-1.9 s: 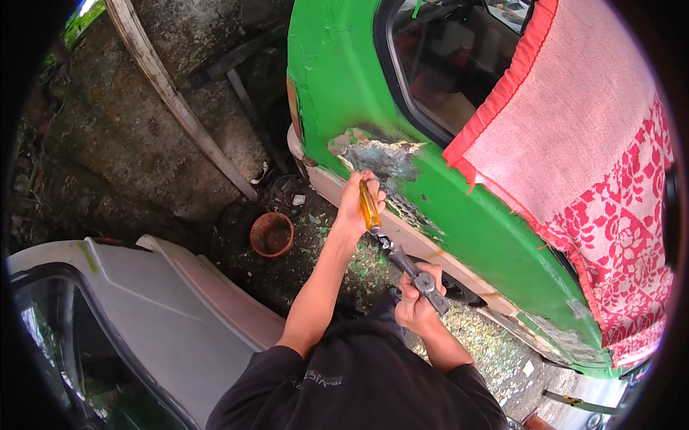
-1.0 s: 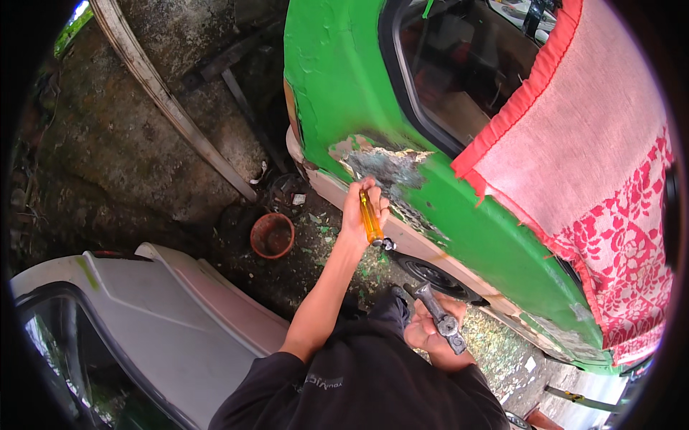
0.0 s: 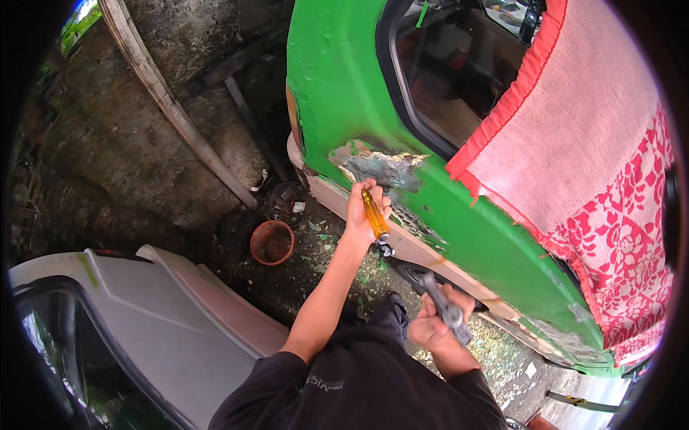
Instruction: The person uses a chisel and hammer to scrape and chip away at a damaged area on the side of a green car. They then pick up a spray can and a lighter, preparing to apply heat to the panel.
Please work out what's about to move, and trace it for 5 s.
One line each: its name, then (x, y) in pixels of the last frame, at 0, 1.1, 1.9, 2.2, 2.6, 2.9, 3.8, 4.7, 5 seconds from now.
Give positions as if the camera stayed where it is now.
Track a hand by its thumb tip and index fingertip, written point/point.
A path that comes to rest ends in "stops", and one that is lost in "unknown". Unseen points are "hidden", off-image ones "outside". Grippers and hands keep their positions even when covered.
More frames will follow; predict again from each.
yellow-handled chisel: (371, 209) (372, 208) (372, 207) (367, 207) (367, 205) (377, 213) (384, 216) stops
metal hammer: (448, 313) (473, 303) (457, 309) (440, 276) (422, 257) (421, 260) (431, 300) (443, 278) (426, 272)
right hand: (414, 300)/(434, 281) (455, 302)/(459, 287) (420, 288)/(434, 280) (421, 270)/(432, 267) (410, 250)/(418, 250) (412, 256)/(411, 264) (408, 294)/(419, 289) (426, 273)/(426, 275) (413, 270)/(417, 273)

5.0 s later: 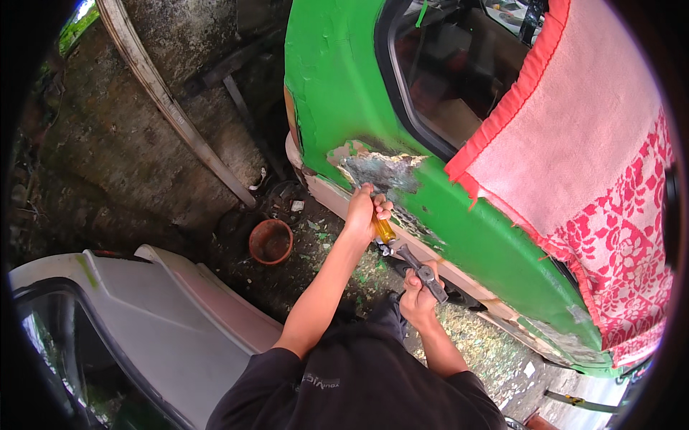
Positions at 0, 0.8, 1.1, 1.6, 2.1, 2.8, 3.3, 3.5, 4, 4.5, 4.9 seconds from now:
metal hammer: (423, 275) (447, 274) (437, 291) (415, 264) (415, 270) (437, 323) (444, 290) (439, 284) (417, 270) (411, 283) (428, 289)
right hand: (411, 273)/(415, 276) (437, 273)/(434, 273) (418, 289)/(426, 284) (404, 261)/(409, 263) (404, 267)/(407, 270) (396, 296)/(413, 284) (425, 282)/(432, 282) (420, 278)/(426, 278) (400, 267)/(412, 268) (398, 272)/(408, 271) (404, 274)/(414, 274)

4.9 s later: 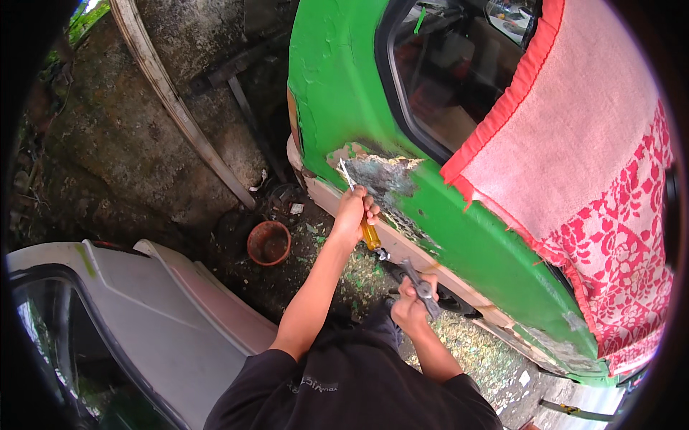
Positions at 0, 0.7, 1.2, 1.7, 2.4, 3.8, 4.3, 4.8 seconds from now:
yellow-handled chisel: (365, 225) (359, 225) (367, 226) (365, 226) (364, 214) (418, 228) (433, 233) (441, 230)
metal hammer: (422, 289) (411, 271) (414, 272) (418, 293) (408, 260) (451, 274) (469, 281) (471, 301)
left hand: (366, 190)/(365, 194) (359, 190)/(360, 194) (368, 190)/(367, 196) (367, 189)/(366, 195) (360, 191)/(366, 196) (425, 234)/(427, 230) (430, 220)/(437, 225) (435, 212)/(443, 218)
right hand: (399, 274)/(408, 274) (393, 267)/(399, 269) (398, 268)/(404, 270) (392, 289)/(404, 287) (404, 257)/(402, 261) (439, 257)/(452, 263) (486, 271)/(470, 269) (491, 303)/(466, 296)

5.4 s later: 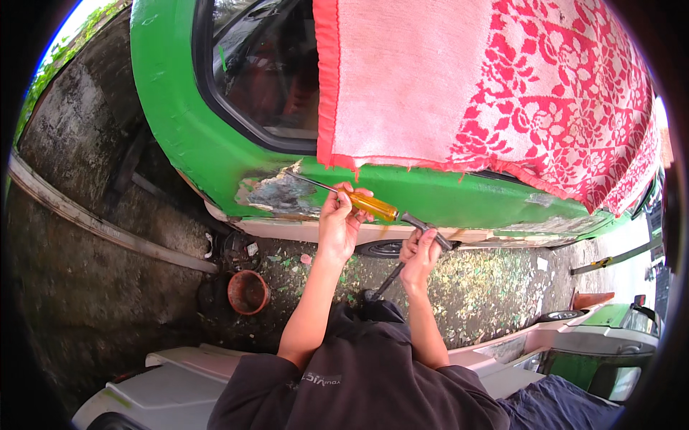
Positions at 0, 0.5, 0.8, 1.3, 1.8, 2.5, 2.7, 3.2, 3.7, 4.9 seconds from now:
yellow-handled chisel: (357, 200) (356, 197) (358, 196) (355, 194) (350, 199) (350, 198) (344, 202) (348, 210) stops
metal hammer: (420, 240) (434, 249) (420, 244) (421, 242) (453, 245) (404, 245) (451, 238) (427, 242) (410, 229) (491, 247)
left hand: (342, 191)/(351, 191) (342, 185)/(351, 187) (344, 187)/(352, 188) (341, 185)/(350, 186) (337, 189)/(346, 189) (338, 188)/(347, 189) (332, 193)/(341, 194) (335, 199)/(347, 201) (324, 193)/(335, 194) (322, 188)/(329, 189)
right hand: (440, 231)/(421, 239) (457, 239)/(432, 243) (456, 238)/(434, 242) (437, 232)/(420, 244) (473, 239)/(449, 247) (429, 233)/(412, 242) (473, 230)/(449, 238) (452, 231)/(428, 240) (403, 228)/(399, 231) (453, 248)/(451, 240)

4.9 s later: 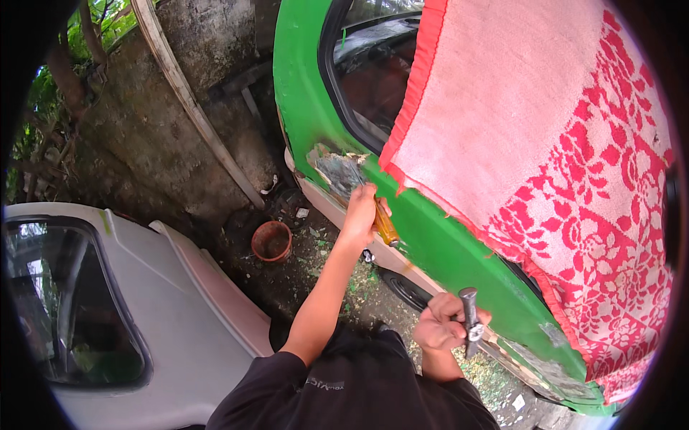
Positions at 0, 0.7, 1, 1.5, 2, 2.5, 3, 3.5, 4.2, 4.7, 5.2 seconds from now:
yellow-handled chisel: (379, 215) (376, 221) (372, 221) (374, 215) (374, 210) (374, 209) (373, 214) (370, 211) (353, 205) (372, 218) (369, 211)
metal hammer: (468, 326) (425, 264) (413, 284) (425, 282) (415, 308) (408, 281) (433, 286) (404, 308) (397, 270) (413, 285) (384, 278)
left hand: (373, 184)/(379, 188) (373, 208)/(379, 201) (368, 208)/(374, 191) (370, 192)/(374, 198) (368, 187)/(375, 191) (364, 185)/(370, 189) (367, 193)/(374, 198) (365, 189)/(372, 195) (348, 183)/(357, 185) (377, 195)/(374, 193) (375, 191)/(372, 188)
right hand: (435, 300)/(439, 294) (427, 256)/(419, 259) (415, 294)/(408, 297) (416, 300)/(405, 301) (397, 293)/(399, 289) (404, 291)/(403, 285) (420, 301)/(408, 294) (398, 298)/(400, 298) (398, 282)/(400, 279) (403, 298)/(399, 298) (392, 290)/(398, 288)

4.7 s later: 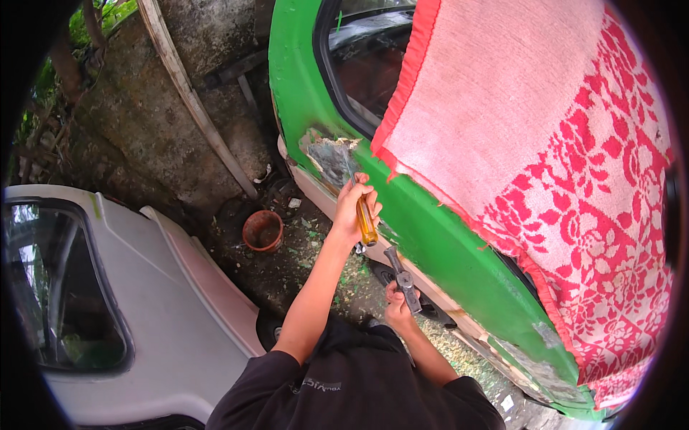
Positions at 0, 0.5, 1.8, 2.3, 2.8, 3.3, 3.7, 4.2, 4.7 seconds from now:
yellow-handled chisel: (363, 210) (359, 202) (355, 204) (350, 203) (351, 202) (353, 199) (352, 199) (360, 198) (363, 198)
metal hammer: (404, 281) (373, 272) (411, 327) (393, 280) (392, 323) (394, 312) (410, 336) (387, 262) (420, 279)
right hand: (393, 294)/(389, 294) (381, 284)/(388, 283) (394, 319)/(394, 310) (388, 283)/(389, 287) (383, 303)/(387, 302) (381, 292)/(383, 291) (383, 294)/(388, 296) (390, 278)/(391, 279) (406, 285)/(400, 286)

